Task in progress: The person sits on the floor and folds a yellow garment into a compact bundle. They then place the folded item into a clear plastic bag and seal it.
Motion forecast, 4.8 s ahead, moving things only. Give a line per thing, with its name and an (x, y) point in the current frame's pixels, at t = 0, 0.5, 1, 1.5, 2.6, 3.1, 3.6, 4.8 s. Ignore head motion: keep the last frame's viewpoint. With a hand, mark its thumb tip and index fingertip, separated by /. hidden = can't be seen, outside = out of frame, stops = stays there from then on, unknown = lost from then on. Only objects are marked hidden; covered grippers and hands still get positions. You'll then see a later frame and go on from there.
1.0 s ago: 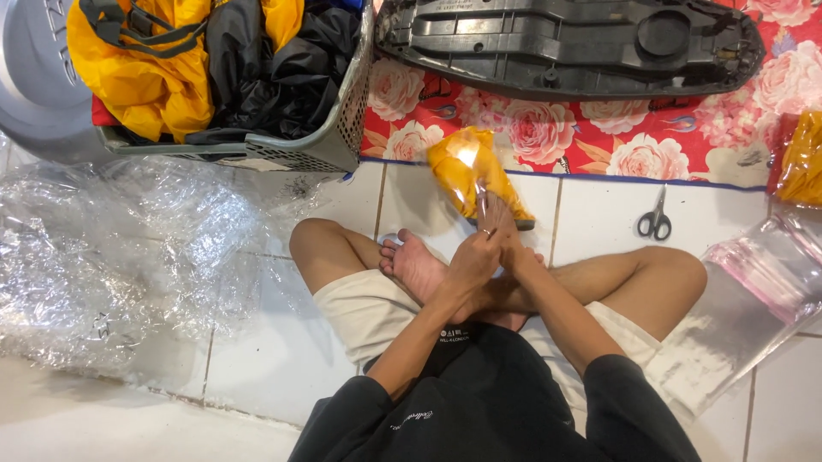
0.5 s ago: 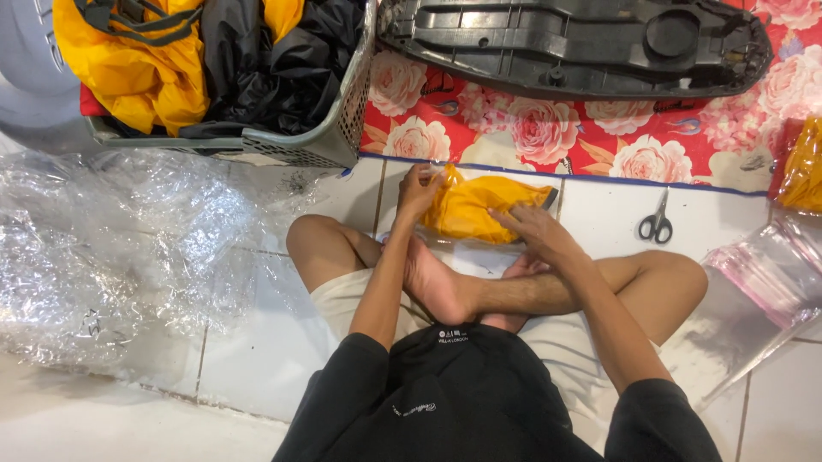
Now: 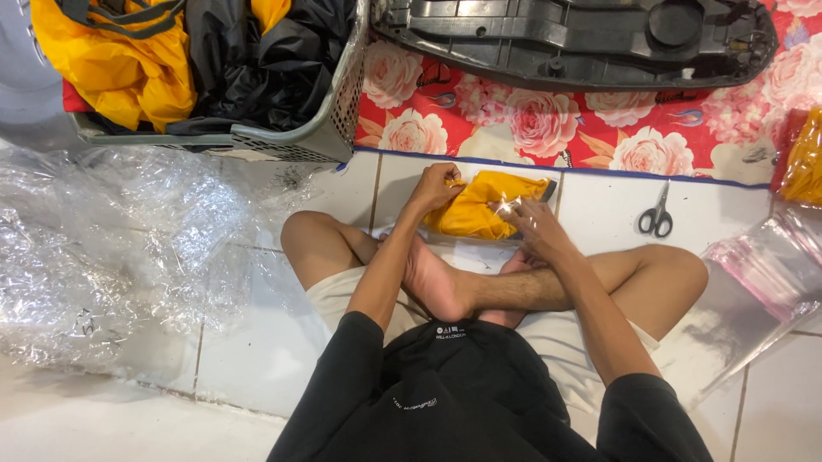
yellow garment in clear plastic bag: (485, 207) (484, 205) (485, 199) (472, 196) (505, 209) (512, 224) (509, 210) (489, 209)
left hand: (462, 188)/(459, 181) (449, 170)/(452, 161) (496, 213)/(482, 171) (469, 213)/(462, 191) (469, 218)/(470, 210) (456, 228)/(471, 215) (464, 212)/(475, 195) (499, 263)/(512, 251)
right hand: (525, 234)/(500, 215) (529, 232)/(498, 205) (518, 240)/(502, 198) (530, 219)/(532, 188) (547, 239)/(555, 218) (567, 218)/(564, 203) (568, 215)/(565, 209) (557, 204)/(567, 200)

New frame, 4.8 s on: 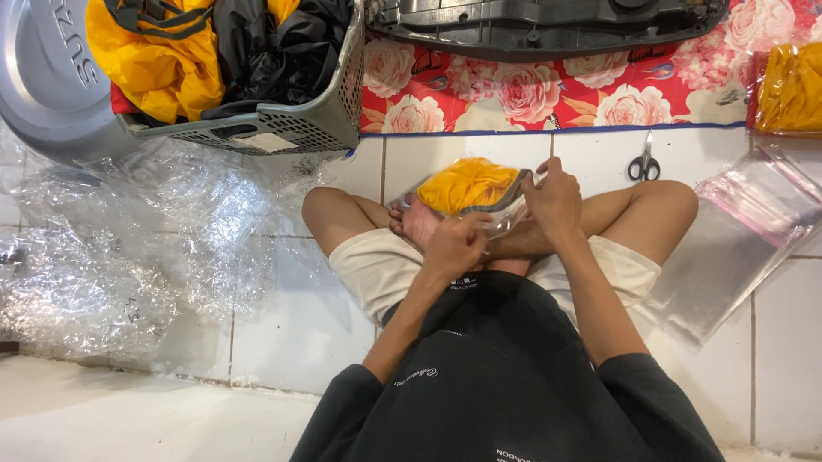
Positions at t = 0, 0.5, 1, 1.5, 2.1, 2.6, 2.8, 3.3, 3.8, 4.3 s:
yellow garment in clear plastic bag: (470, 190) (481, 166) (498, 174) (496, 175) (499, 180) (496, 176) (511, 128) (488, 154) stops
left hand: (482, 235)/(492, 222) (537, 248)/(544, 230) (492, 175)/(492, 145) (493, 181)/(477, 150) (497, 192)/(487, 158) (457, 163)/(460, 153) (456, 151)/(452, 146) (457, 183)/(463, 170) (480, 166)/(473, 139) (482, 163)/(476, 136)
right hand: (532, 176)/(541, 172) (574, 130)/(566, 110) (498, 170)/(513, 142) (498, 175)/(516, 147) (505, 181)/(515, 157) (534, 162)/(536, 151) (558, 143)/(559, 133) (527, 177)/(521, 170) (483, 161)/(488, 135) (483, 160)/(490, 132)

